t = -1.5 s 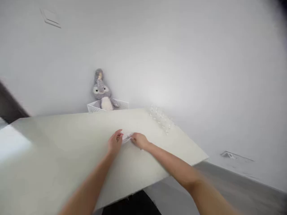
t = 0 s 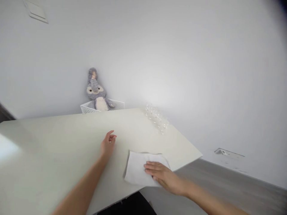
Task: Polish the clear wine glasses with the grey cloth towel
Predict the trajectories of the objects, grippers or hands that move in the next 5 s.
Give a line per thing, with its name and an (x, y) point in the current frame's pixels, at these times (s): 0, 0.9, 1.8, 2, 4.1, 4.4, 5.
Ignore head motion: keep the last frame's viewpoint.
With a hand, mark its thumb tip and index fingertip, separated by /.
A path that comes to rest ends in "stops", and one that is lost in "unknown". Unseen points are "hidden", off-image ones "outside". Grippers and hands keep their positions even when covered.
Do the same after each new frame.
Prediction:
grey cloth towel: (144, 169) (134, 114) (115, 131) (102, 157) (45, 152) (55, 178) (139, 147)
left hand: (114, 137)/(113, 132) (118, 141)/(121, 134) (116, 138)/(112, 130) (115, 137)/(110, 129) unknown
right hand: (155, 179)/(145, 172) (134, 116)/(133, 114) (117, 135)/(112, 133) (112, 165)/(104, 164) (40, 161)/(35, 158) (61, 188)/(49, 188) (142, 157)/(137, 149)

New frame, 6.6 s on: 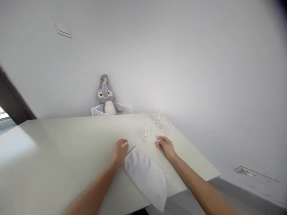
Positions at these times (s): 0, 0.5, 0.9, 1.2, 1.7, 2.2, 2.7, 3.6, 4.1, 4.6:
clear wine glass: (146, 134) (130, 132) (116, 131) (93, 130) (89, 124) stops
clear wine glass: (166, 128) (164, 129) (145, 129) (122, 129) (98, 132) (98, 131) (89, 128) (86, 131) stops
clear wine glass: (162, 124) (162, 124) (162, 124) (162, 124) (162, 124) (164, 125) (158, 126) (97, 143) (92, 143) (81, 140)
clear wine glass: (159, 120) (159, 120) (159, 120) (159, 120) (159, 120) (159, 120) (159, 120) (159, 122) (155, 122) (124, 130)
right hand: (160, 141)/(160, 137) (162, 134)/(166, 133) (141, 137)/(142, 134) (119, 139)/(119, 135) (123, 138)/(123, 132) (165, 130)/(167, 127) (155, 133)/(156, 130) (158, 127)/(162, 123) (151, 127)/(152, 124) (123, 139)/(122, 136)

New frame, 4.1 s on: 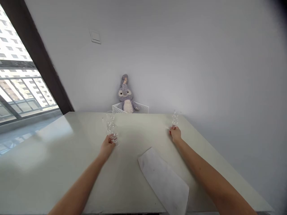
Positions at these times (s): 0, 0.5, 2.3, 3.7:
clear wine glass: (113, 136) (104, 132) (102, 134) (102, 134)
clear wine glass: (174, 124) (141, 129) (98, 145) (98, 145)
clear wine glass: (177, 116) (177, 116) (159, 123) (101, 150)
left hand: (116, 142)/(114, 135) (108, 137)/(107, 134) (94, 137)/(92, 134) (88, 148)/(86, 141)
right hand: (170, 129)/(171, 126) (140, 137)/(139, 134) (156, 127)/(156, 126) (103, 162)/(100, 153)

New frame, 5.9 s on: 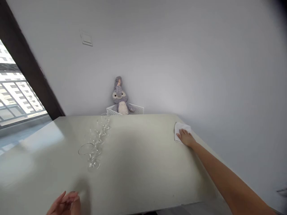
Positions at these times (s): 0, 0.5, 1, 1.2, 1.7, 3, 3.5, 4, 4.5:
grey cloth towel: (182, 131) (128, 144) (168, 163) (202, 163) (183, 150) (150, 143) (149, 145) (149, 148) (142, 163)
clear wine glass: (90, 157) (90, 157) (90, 157) (90, 157) (90, 157) (123, 150) (134, 139) (134, 140) (139, 143)
right hand: (177, 133)/(180, 130) (128, 151)/(129, 140) (172, 178)/(169, 163) (196, 167)/(199, 161) (177, 156)/(179, 149) (151, 138)/(153, 140) unknown

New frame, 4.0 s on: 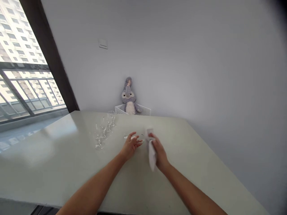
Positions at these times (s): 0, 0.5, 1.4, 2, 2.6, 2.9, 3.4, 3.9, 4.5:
grey cloth towel: (151, 149) (142, 163) (146, 151) (140, 159) (139, 157) (146, 150) (146, 149) (154, 142) (155, 149)
clear wine glass: (136, 139) (140, 143) (139, 142) (139, 143) (140, 145) (140, 141) (144, 139) (144, 137) (149, 142)
left hand: (136, 136)/(136, 132) (145, 147)/(144, 138) (142, 144)/(145, 136) (142, 142)/(144, 135) (141, 141)/(144, 137) (143, 145)/(146, 136) (139, 142)/(142, 135) (136, 141)/(136, 139) (144, 148)/(146, 143)
right hand: (153, 141)/(150, 134) (143, 153)/(140, 141) (150, 144)/(144, 142) (142, 155)/(140, 143) (142, 156)/(141, 143) (148, 145)/(144, 143) (150, 148)/(146, 140) (160, 142)/(155, 135) (152, 143)/(151, 138)

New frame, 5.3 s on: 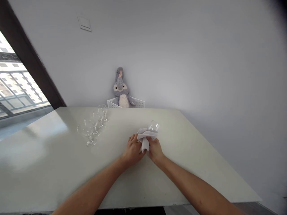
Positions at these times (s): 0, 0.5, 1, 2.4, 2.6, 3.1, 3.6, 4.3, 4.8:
grey cloth towel: (146, 139) (139, 152) (141, 149) (143, 145) (143, 144) (151, 138) (151, 148) (142, 153) (143, 147)
clear wine glass: (152, 130) (136, 137) (134, 138) (130, 135) (130, 137) (132, 135) (132, 135) (137, 141) (167, 117)
left hand: (145, 148)/(146, 146) (139, 139)/(139, 132) (137, 135)/(137, 133) (131, 134)/(128, 132) (128, 132)/(130, 134) (127, 130)/(132, 132) (126, 129)/(133, 131) (143, 146)/(134, 133) (138, 140)/(135, 132)
right hand: (147, 135)/(145, 135) (137, 150)/(138, 151) (141, 146)/(141, 145) (143, 140)/(140, 138) (145, 140)/(144, 135) (154, 139)/(151, 134) (148, 145)/(146, 142) (142, 144)/(141, 139) (162, 121)/(163, 123)

